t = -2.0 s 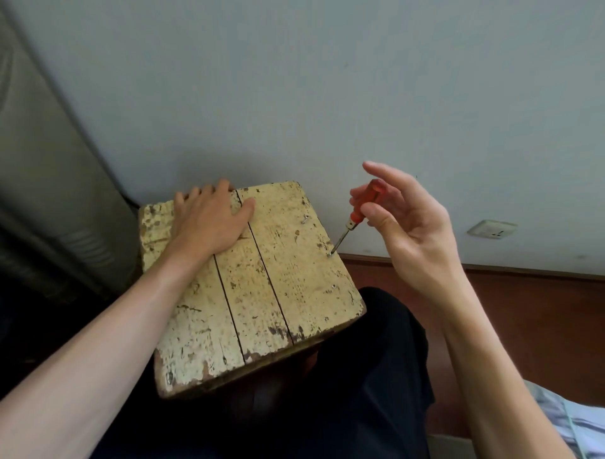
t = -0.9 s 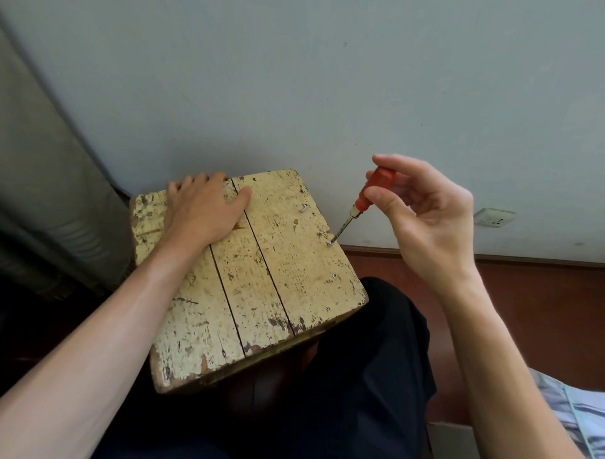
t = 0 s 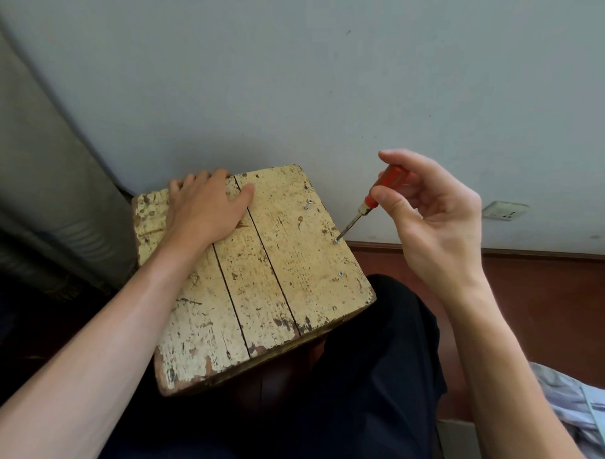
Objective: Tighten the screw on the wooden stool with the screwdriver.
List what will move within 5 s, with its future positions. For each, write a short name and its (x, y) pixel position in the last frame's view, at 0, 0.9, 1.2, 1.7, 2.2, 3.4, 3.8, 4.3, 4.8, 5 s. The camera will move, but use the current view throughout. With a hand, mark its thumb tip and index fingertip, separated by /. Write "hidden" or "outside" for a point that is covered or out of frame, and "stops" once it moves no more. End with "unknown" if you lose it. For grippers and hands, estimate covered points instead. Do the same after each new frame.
right hand: (375, 193)/(381, 157) (379, 191)/(390, 161) (385, 203)/(381, 171) (380, 203)/(389, 168) (377, 199)/(377, 163) (379, 200)/(380, 167) (376, 200)/(389, 168) (380, 207)/(386, 192) (379, 171)/(349, 164) (375, 166)/(360, 161)

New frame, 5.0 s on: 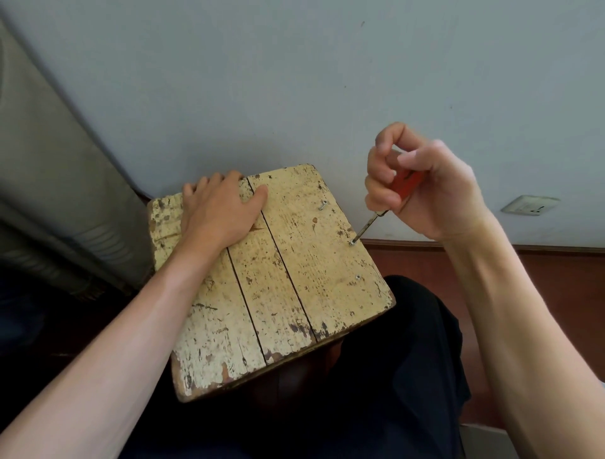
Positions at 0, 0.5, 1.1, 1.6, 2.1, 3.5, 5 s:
red-handled screwdriver: (390, 202) (373, 220) (394, 204) (386, 216) (384, 202) (382, 213) (382, 220)
right hand: (395, 165)/(379, 161) (379, 156)/(404, 193) (405, 145)/(390, 164) (415, 149)/(429, 187) (380, 138)/(376, 185) (419, 138)/(405, 175) (421, 156)/(421, 188)

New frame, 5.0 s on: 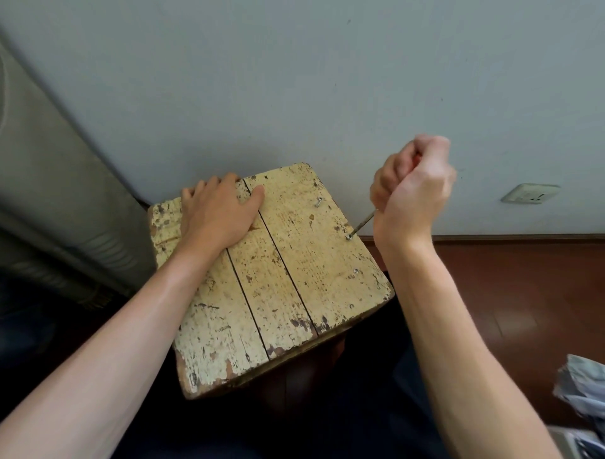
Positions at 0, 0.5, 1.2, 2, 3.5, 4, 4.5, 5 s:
red-handled screwdriver: (374, 213) (380, 196) (382, 201) (384, 197) (376, 206) (378, 195) (368, 212) (377, 200)
right hand: (409, 148)/(410, 179) (379, 146)/(370, 180) (398, 153)/(362, 146) (394, 151)/(384, 159) (399, 145)/(405, 180) (383, 149)/(351, 159) (404, 148)/(404, 177) (374, 156)/(372, 194)

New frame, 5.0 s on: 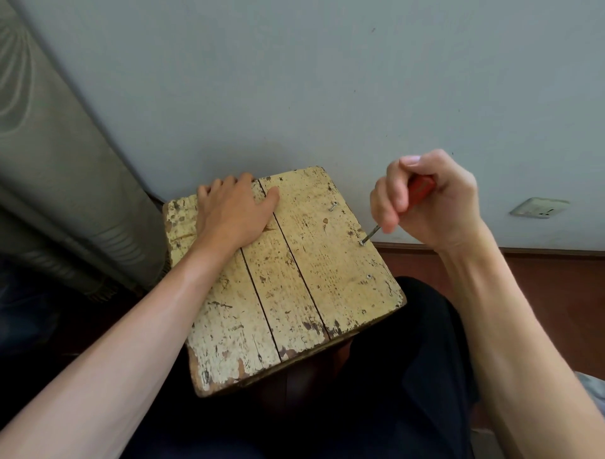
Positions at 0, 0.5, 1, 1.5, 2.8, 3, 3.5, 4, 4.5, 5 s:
red-handled screwdriver: (399, 208) (395, 213) (390, 208) (396, 203) (393, 222) (395, 219) (402, 210) (399, 207) (395, 222) (393, 205)
right hand: (397, 164)/(396, 201) (421, 155)/(413, 187) (388, 164)/(408, 196) (396, 152)/(380, 159) (418, 165)/(433, 199) (429, 156)/(432, 193) (405, 163)/(430, 198) (416, 153)/(406, 173) (434, 167)/(437, 197) (390, 157)/(373, 182)

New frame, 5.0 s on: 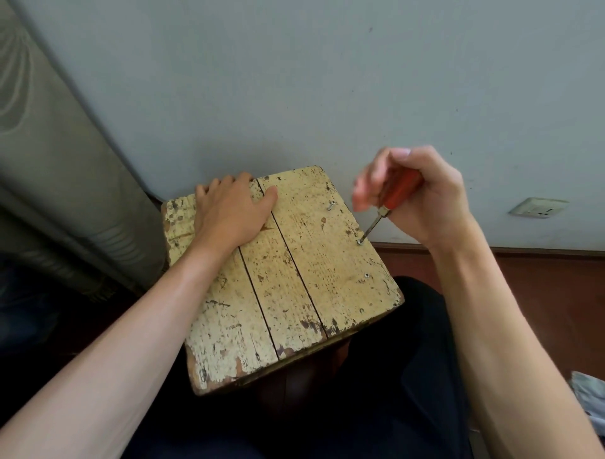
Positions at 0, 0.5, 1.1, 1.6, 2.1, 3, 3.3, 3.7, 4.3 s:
red-handled screwdriver: (389, 204) (391, 221) (384, 209) (380, 199) (388, 215) (383, 219) (390, 205) (385, 208) (392, 201)
right hand: (387, 157)/(369, 181) (442, 160)/(434, 192) (390, 161)/(410, 193) (389, 147)/(378, 169) (420, 151)/(423, 191) (417, 162)/(423, 191) (400, 152)/(388, 166) (384, 159)/(411, 190) (398, 157)/(373, 182)

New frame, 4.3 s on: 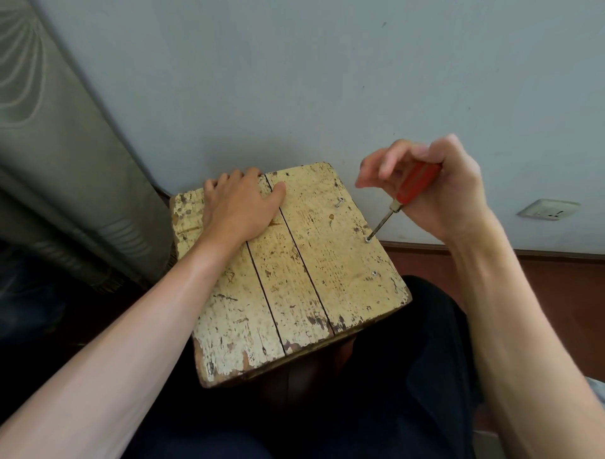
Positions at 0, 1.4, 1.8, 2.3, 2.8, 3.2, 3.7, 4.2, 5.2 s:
red-handled screwdriver: (403, 199) (398, 216) (397, 208) (402, 215) (399, 201) (396, 208) (397, 198) (404, 203) (403, 200)
right hand: (410, 154)/(384, 179) (434, 156)/(427, 189) (383, 170)/(403, 207) (438, 153)/(426, 189) (406, 150)/(425, 177) (418, 146)/(409, 177) (392, 148)/(412, 182) (409, 156)/(406, 169) (393, 157)/(374, 150)

